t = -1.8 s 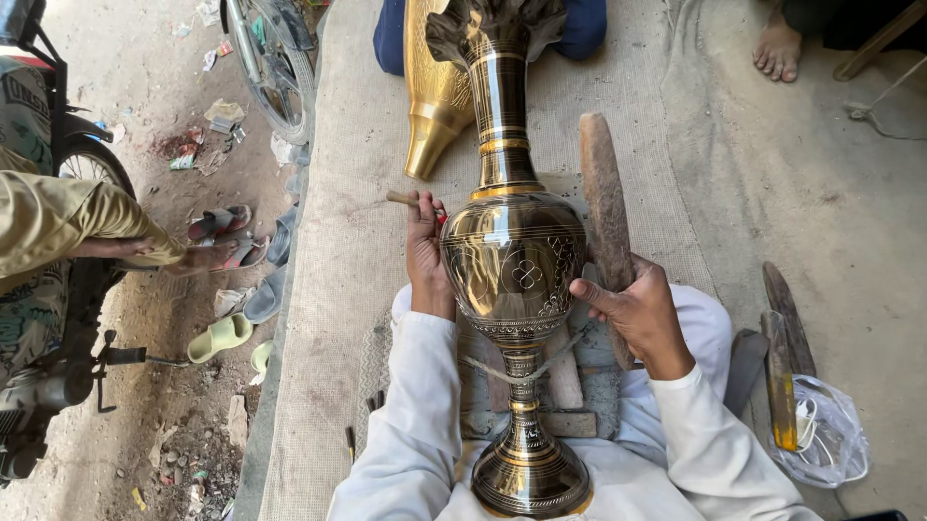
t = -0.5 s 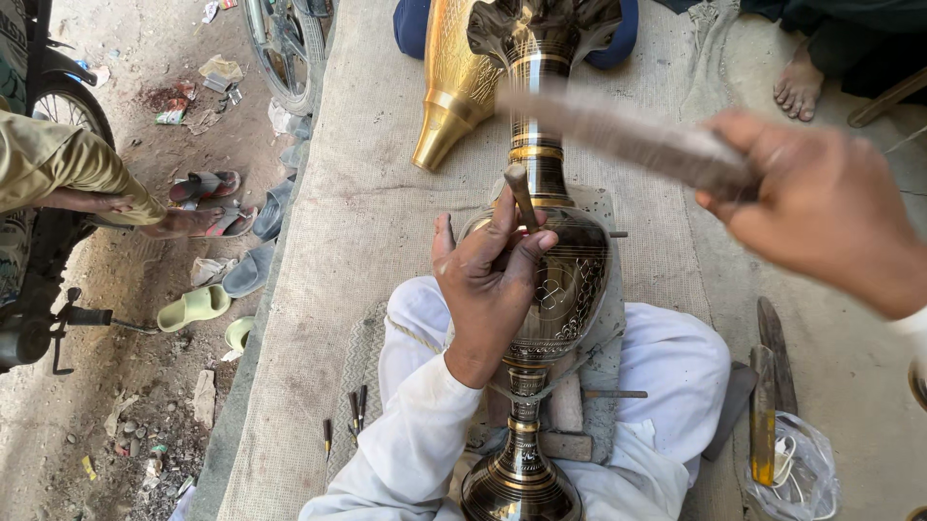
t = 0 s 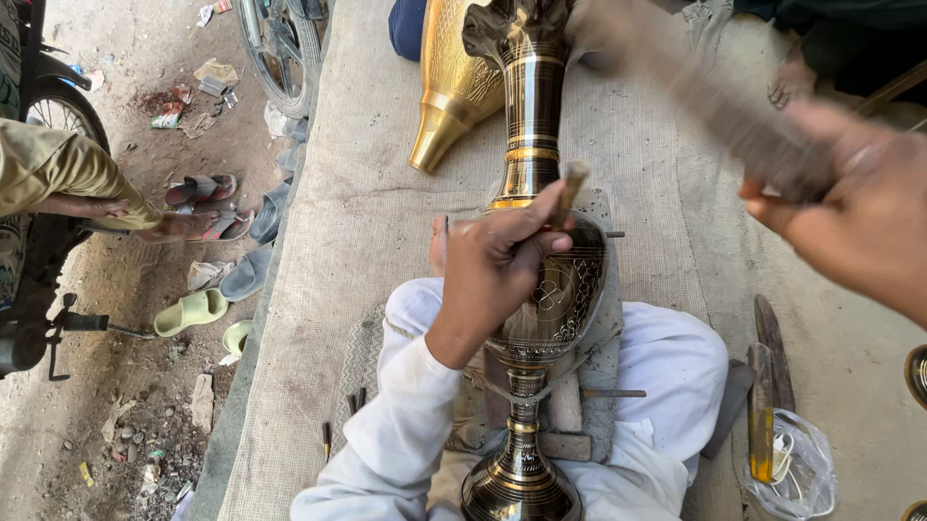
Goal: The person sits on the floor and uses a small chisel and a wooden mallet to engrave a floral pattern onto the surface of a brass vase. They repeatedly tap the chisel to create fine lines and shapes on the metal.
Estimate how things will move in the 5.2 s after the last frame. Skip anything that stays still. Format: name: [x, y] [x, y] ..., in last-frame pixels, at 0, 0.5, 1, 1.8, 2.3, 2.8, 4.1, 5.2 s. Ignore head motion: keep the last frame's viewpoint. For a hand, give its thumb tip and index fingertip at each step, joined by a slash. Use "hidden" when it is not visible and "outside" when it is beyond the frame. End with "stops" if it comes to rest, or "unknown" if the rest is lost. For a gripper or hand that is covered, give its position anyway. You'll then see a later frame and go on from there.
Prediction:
small chisel with wooden handle: [568, 197] [596, 244] [516, 175] [521, 196] [507, 205] [536, 210] [537, 197] [501, 235]
wooden stick mallet: [710, 101] [800, 239] [762, 236] [646, 125] [645, 40] [669, 149] [766, 132] [640, 90]
left hand: [560, 237]/[569, 182] [557, 264]/[596, 235] [544, 228]/[531, 160] [526, 238]/[519, 185] [518, 237]/[504, 192] [528, 251]/[533, 201] [531, 238]/[531, 181] [517, 254]/[500, 208]
right hand: [745, 199]/[733, 158] [728, 297]/[754, 279] [738, 306]/[756, 277] [774, 135]/[718, 100] [798, 116]/[725, 78] [793, 148]/[750, 103] [746, 230]/[752, 176] [763, 152]/[683, 111]

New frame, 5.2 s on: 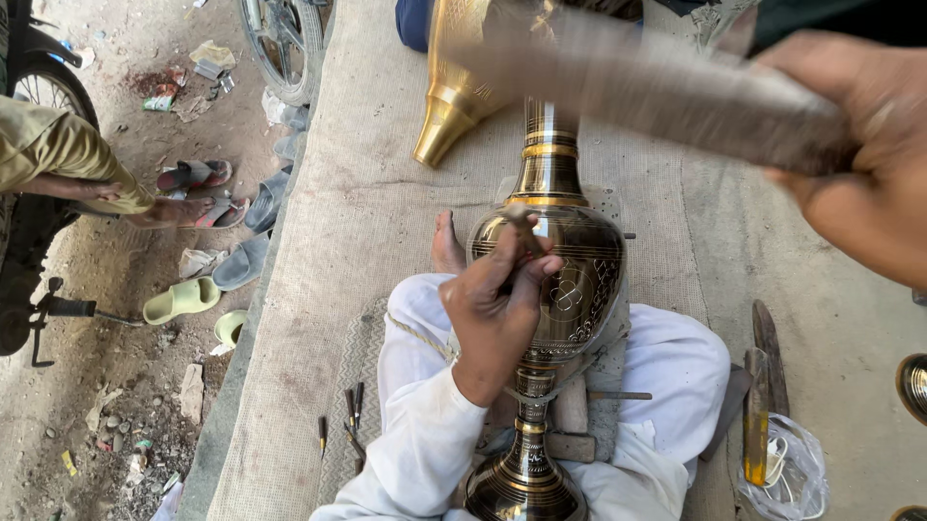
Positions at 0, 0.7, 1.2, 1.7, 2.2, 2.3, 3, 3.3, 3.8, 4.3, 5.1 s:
small chisel with wooden handle: [523, 233] [633, 271] [553, 216] [534, 224] [502, 249] [516, 250] [622, 284] [633, 315] [527, 236] [497, 260] [534, 259]
wooden stick mallet: [666, 95] [747, 303] [672, 243] [645, 164] [590, 129] [634, 177] [843, 330] [716, 356] [674, 228] [567, 170] [632, 200]
left hand: [537, 251]/[523, 207] [585, 279]/[632, 261] [549, 254]/[551, 204] [538, 253]/[542, 216] [529, 265]/[507, 228] [530, 263]/[516, 227] [556, 290]/[615, 268] [577, 315]/[621, 298] [533, 269]/[529, 226] [523, 273]/[506, 239] [543, 278]/[543, 248]
right hand: [785, 159]/[709, 117] [743, 321]/[760, 315] [746, 288]/[727, 260] [766, 166]/[727, 130] [757, 156]/[686, 106] [783, 167]/[704, 117] [752, 321]/[782, 303] [722, 344]/[740, 345] [757, 254]/[739, 225] [763, 174]/[687, 131] [778, 196]/[719, 150]

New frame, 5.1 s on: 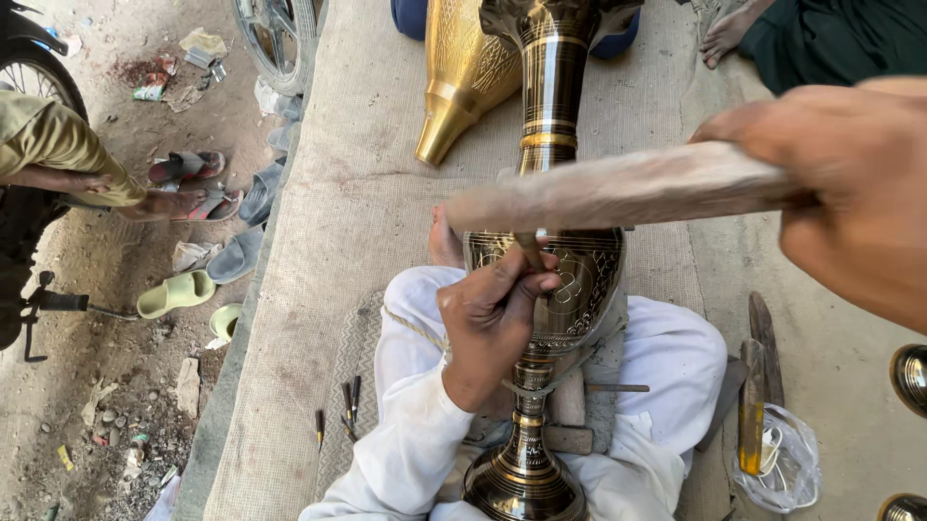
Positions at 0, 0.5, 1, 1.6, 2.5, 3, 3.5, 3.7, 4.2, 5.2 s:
small chisel with wooden handle: [530, 250] [631, 296] [621, 345] [516, 250] [513, 275] [599, 286] [627, 324] [622, 330] [639, 296] [604, 299]
wooden stick mallet: [630, 190] [856, 350] [738, 428] [771, 120] [573, 188] [690, 281] [771, 401] [732, 385] [714, 333] [674, 326]
left hand: [538, 270]/[538, 238] [555, 301]/[615, 285] [570, 326]/[618, 329] [521, 276]/[519, 235] [538, 282]/[532, 267] [546, 302]/[596, 273] [565, 325]/[628, 311] [568, 331]/[626, 319] [577, 313]/[644, 307] [547, 304]/[607, 280]
right hand: [779, 185]/[720, 138] [761, 335]/[792, 321] [720, 363]/[750, 372] [734, 212]/[736, 168] [763, 201]/[685, 149] [769, 304]/[776, 280] [710, 360]/[740, 356] [706, 368]/[735, 364] [658, 370]/[680, 360] [708, 352]/[731, 331]

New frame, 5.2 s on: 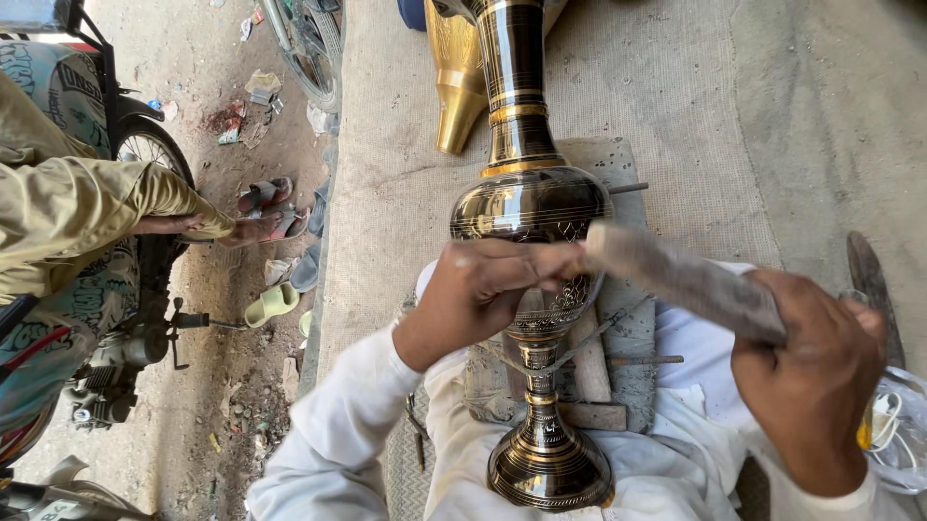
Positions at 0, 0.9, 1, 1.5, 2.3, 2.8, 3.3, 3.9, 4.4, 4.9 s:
small chisel with wooden handle: [579, 265] [539, 253] [571, 256] [599, 300] [593, 250] [514, 244] [539, 243] [611, 279] [638, 251] [585, 227]
wooden stick mallet: [688, 284] [665, 220] [794, 176] [690, 324] [860, 227] [653, 183] [683, 182] [763, 314] [819, 268] [856, 140]
left hand: [527, 278]/[572, 245] [531, 268]/[548, 232] [529, 274]/[568, 238] [538, 292]/[598, 284] [531, 277]/[591, 237] [521, 259]/[510, 222] [529, 258]/[541, 228] [545, 291]/[612, 263] [569, 261]/[621, 249] [551, 252]/[583, 209]
right hand: [731, 309]/[755, 282] [781, 241]/[757, 205] [775, 255]/[773, 226] [713, 326]/[734, 327] [746, 292]/[761, 267] [757, 208]/[722, 159] [785, 214]/[749, 159] [741, 315]/[753, 308] [695, 308]/[724, 281] [780, 235]/[811, 188]

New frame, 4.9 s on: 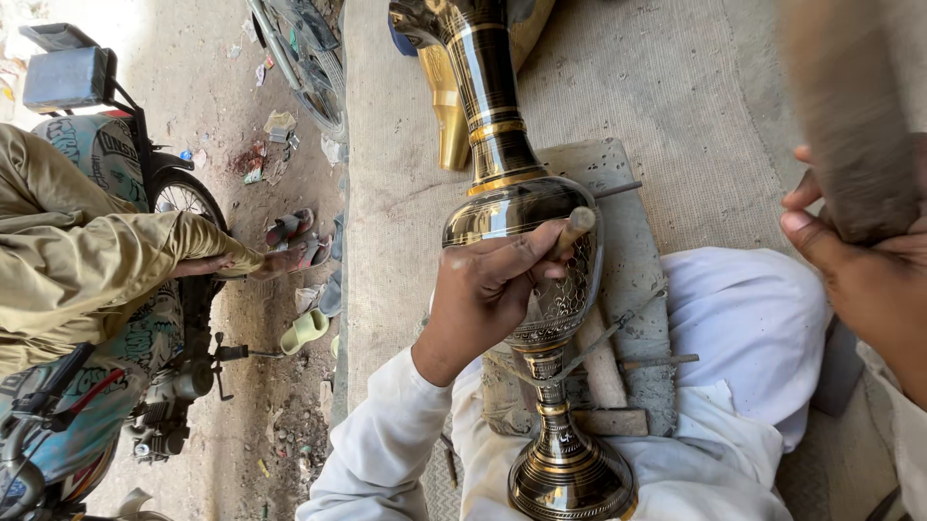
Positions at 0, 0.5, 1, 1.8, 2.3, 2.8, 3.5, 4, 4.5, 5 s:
small chisel with wooden handle: [571, 236] [548, 244] [502, 254] [561, 242] [605, 252] [625, 247] [511, 236] [499, 240] [525, 227] [549, 228]
wooden stick mallet: [847, 116] [671, 187] [643, 180] [807, 129] [694, 250] [709, 263] [684, 100] [637, 160] [650, 160] [811, 116]
left hand: [542, 263]/[563, 219] [527, 267]/[542, 227] [517, 264]/[497, 230] [543, 267]/[558, 232] [557, 278]/[602, 235] [574, 259]/[622, 231] [513, 256]/[517, 213] [519, 250]/[489, 211] [524, 252]/[520, 210] [527, 258]/[548, 219]
right hand: [782, 221]/[807, 169] [750, 204]/[731, 176] [779, 185]/[718, 132] [769, 206]/[755, 167] [738, 283]/[741, 252] [720, 286]/[745, 265] [796, 176]/[722, 120] [770, 156]/[705, 113] [788, 161]/[745, 101] [760, 212]/[751, 163]

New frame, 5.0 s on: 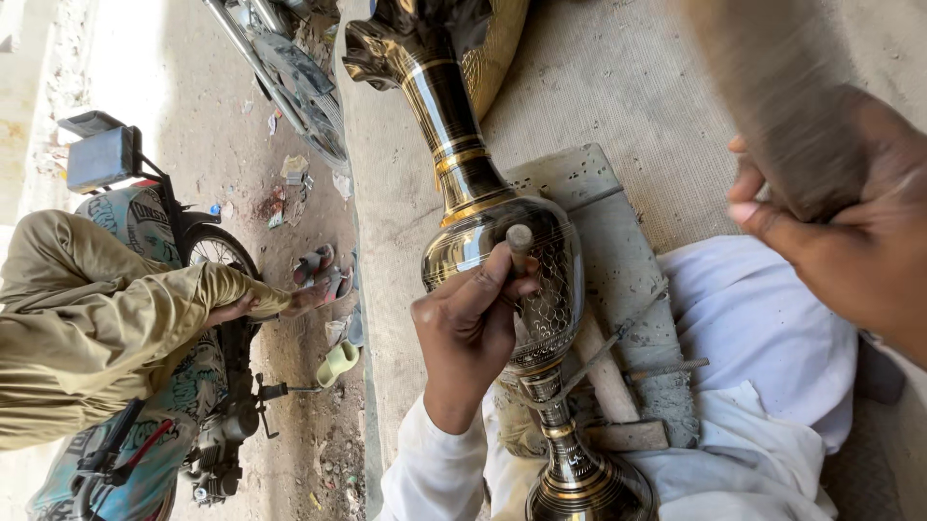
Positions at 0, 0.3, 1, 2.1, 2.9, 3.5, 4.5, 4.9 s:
small chisel with wooden handle: [519, 249] [435, 229] [592, 257] [511, 215] [456, 257] [569, 234] [580, 257] [587, 281]
wooden stick mallet: [768, 98] [730, 175] [641, 255] [685, 83] [624, 166] [635, 230] [811, 268] [826, 316]
left hand: [503, 281]/[513, 242] [486, 263]/[462, 214] [549, 279]/[593, 258] [494, 258]/[505, 210] [489, 267]/[448, 235] [535, 270]/[562, 238] [526, 282]/[569, 242] [529, 293]/[576, 274]
right hand: [734, 206]/[713, 157] [725, 262]/[736, 227] [672, 310]/[689, 265] [720, 165]/[694, 115] [764, 166]/[679, 124] [689, 271]/[690, 218] [724, 271]/[740, 271] [721, 287]/[743, 290]

